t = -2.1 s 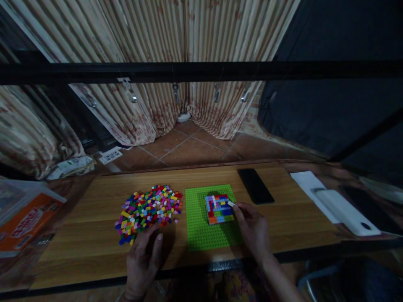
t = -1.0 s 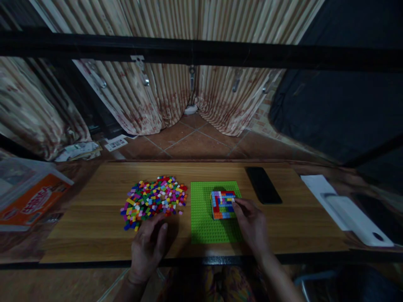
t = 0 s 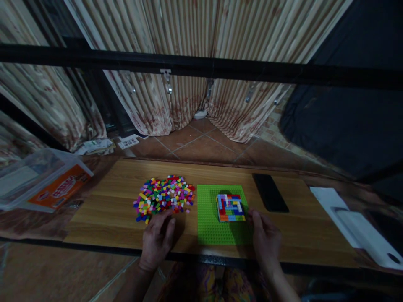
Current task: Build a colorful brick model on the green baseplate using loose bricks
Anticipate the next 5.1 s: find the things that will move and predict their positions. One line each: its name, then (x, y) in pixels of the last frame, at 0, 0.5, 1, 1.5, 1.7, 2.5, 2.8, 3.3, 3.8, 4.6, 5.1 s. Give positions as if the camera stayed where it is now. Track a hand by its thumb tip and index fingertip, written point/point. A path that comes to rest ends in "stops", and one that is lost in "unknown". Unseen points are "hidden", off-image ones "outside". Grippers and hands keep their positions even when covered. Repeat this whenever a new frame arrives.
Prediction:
small pink brick: (188, 211) (188, 211) (186, 211) (247, 204) (241, 203) (239, 202) (239, 202) hidden hidden hidden hidden
left hand: (172, 222)/(173, 213) (168, 222)/(171, 213) (167, 221)/(171, 214) (169, 220)/(171, 214) (168, 220)/(171, 213) (169, 220)/(172, 214) (169, 220)/(172, 214) (169, 220)/(172, 214) (168, 221)/(172, 214) (176, 227)/(180, 218) (175, 226)/(178, 220)
right hand: (254, 213)/(248, 212) (199, 222)/(194, 220) (190, 215)/(185, 216) (247, 206)/(246, 206) (243, 205)/(242, 204) (240, 203)/(241, 202) (240, 203)/(241, 202) (234, 207)/(232, 205) (193, 206)/(191, 205) (180, 222)/(176, 222) (184, 222)/(180, 221)

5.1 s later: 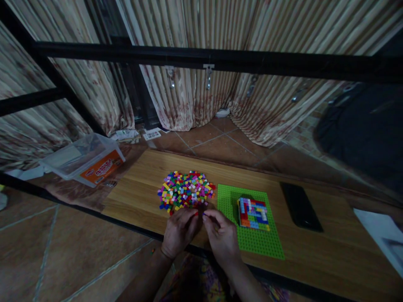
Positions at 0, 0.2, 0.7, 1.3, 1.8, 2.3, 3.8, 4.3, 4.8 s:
small red brick: (200, 213) (196, 214) (196, 212) (195, 211) (195, 211) (195, 211) hidden hidden (171, 254)
small purple brick: (203, 212) (229, 214) (271, 214) (268, 210) (268, 209) (268, 209) stops
left hand: (196, 219)/(199, 214) (196, 218)/(199, 213) (196, 217)/(198, 211) (196, 216)/(198, 210) (195, 217)/(197, 210) (196, 216)/(197, 210) (216, 237)/(218, 237) stops
right hand: (206, 217)/(202, 216) (233, 218)/(229, 215) (273, 217)/(269, 215) (271, 213)/(267, 209) (269, 211)/(270, 208) (271, 212)/(271, 209) (274, 217)/(267, 216) (272, 216)/(264, 217) (272, 215)/(264, 215)

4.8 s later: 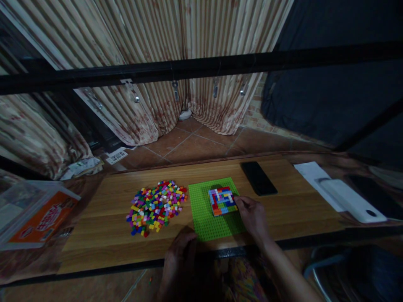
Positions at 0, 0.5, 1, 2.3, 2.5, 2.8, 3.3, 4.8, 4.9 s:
small yellow brick: hidden hidden hidden hidden hidden hidden (176, 203) (191, 225) (191, 225)
left hand: (193, 240)/(197, 237) (193, 240)/(197, 236) (194, 240)/(198, 228) (175, 221)/(179, 213) (167, 208)/(170, 202) (169, 204)/(172, 202) (178, 205)/(176, 202) (191, 227)/(194, 222) (191, 227)/(194, 223)
right hand: (236, 198)/(232, 200) (234, 197)/(230, 200) (238, 199)/(232, 198) (229, 208)/(232, 194) (230, 207)/(231, 195) (231, 206)/(231, 195) (236, 206)/(236, 197) (227, 197)/(225, 196) (227, 197)/(225, 196)

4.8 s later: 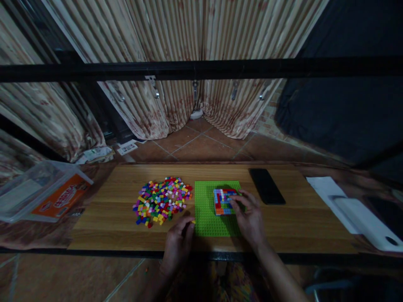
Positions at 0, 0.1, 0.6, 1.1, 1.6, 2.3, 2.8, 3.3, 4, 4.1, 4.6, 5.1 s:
small yellow brick: (193, 223) (193, 223) (194, 222) (195, 222) (218, 204) (228, 196) hidden hidden hidden hidden hidden hidden
left hand: (194, 225)/(196, 220) (194, 225)/(197, 221) (194, 226)/(197, 222) (195, 225)/(196, 222) (219, 208)/(222, 204) (228, 199)/(228, 204) (226, 203)/(229, 200) (225, 206)/(229, 200) (219, 216)/(216, 199) (217, 216)/(216, 199) (220, 217)/(215, 198) (207, 216)/(208, 200)
right hand: (233, 201)/(231, 199) (233, 201)/(231, 199) (233, 199)/(232, 198) (232, 197)/(233, 195) (251, 208)/(248, 205) (249, 208)/(245, 206) (248, 208)/(244, 206) (246, 209)/(242, 207) (245, 210)/(242, 207) (245, 211)/(241, 208) (241, 213)/(239, 210) (241, 214)/(240, 211)

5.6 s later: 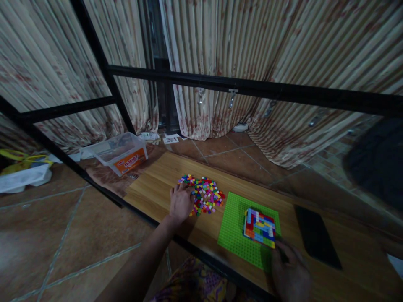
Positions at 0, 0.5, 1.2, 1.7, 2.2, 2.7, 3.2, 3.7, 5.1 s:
light blue brick: hidden (232, 213) (253, 223) (246, 227) (207, 219) (207, 220) (209, 218) (208, 218) (250, 224)
small pale pink brick: hidden hidden hidden hidden hidden (214, 206) (267, 224) (258, 219) hidden
left hand: (192, 195)/(195, 191) (232, 217)/(236, 213) (252, 226)/(258, 223) (245, 230)/(247, 227) (207, 223)/(209, 219) (208, 223)/(210, 217) (209, 222)/(211, 216) (209, 222)/(210, 216) (248, 227)/(251, 224)
right hand: (275, 247)/(274, 243) (275, 245)/(271, 240) (278, 243)/(271, 238) (283, 245)/(277, 239) (227, 220)/(222, 216) (218, 210)/(213, 211) (270, 231)/(264, 225) (261, 224)/(258, 221) (289, 245)/(287, 238)

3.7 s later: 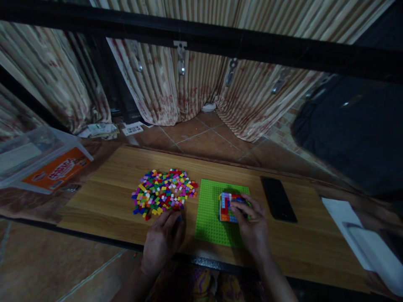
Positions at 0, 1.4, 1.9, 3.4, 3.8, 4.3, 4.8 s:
light blue brick: (180, 218) (223, 213) (234, 207) hidden hidden hidden hidden
left hand: (181, 222)/(182, 215) (222, 216)/(225, 212) (233, 212)/(236, 211) (230, 223)/(232, 208) (216, 229)/(217, 211) (213, 238)/(215, 224) (209, 236)/(213, 223)
right hand: (234, 208)/(231, 205) (260, 220)/(257, 213) (257, 221)/(252, 215) (251, 223)/(248, 218) stops

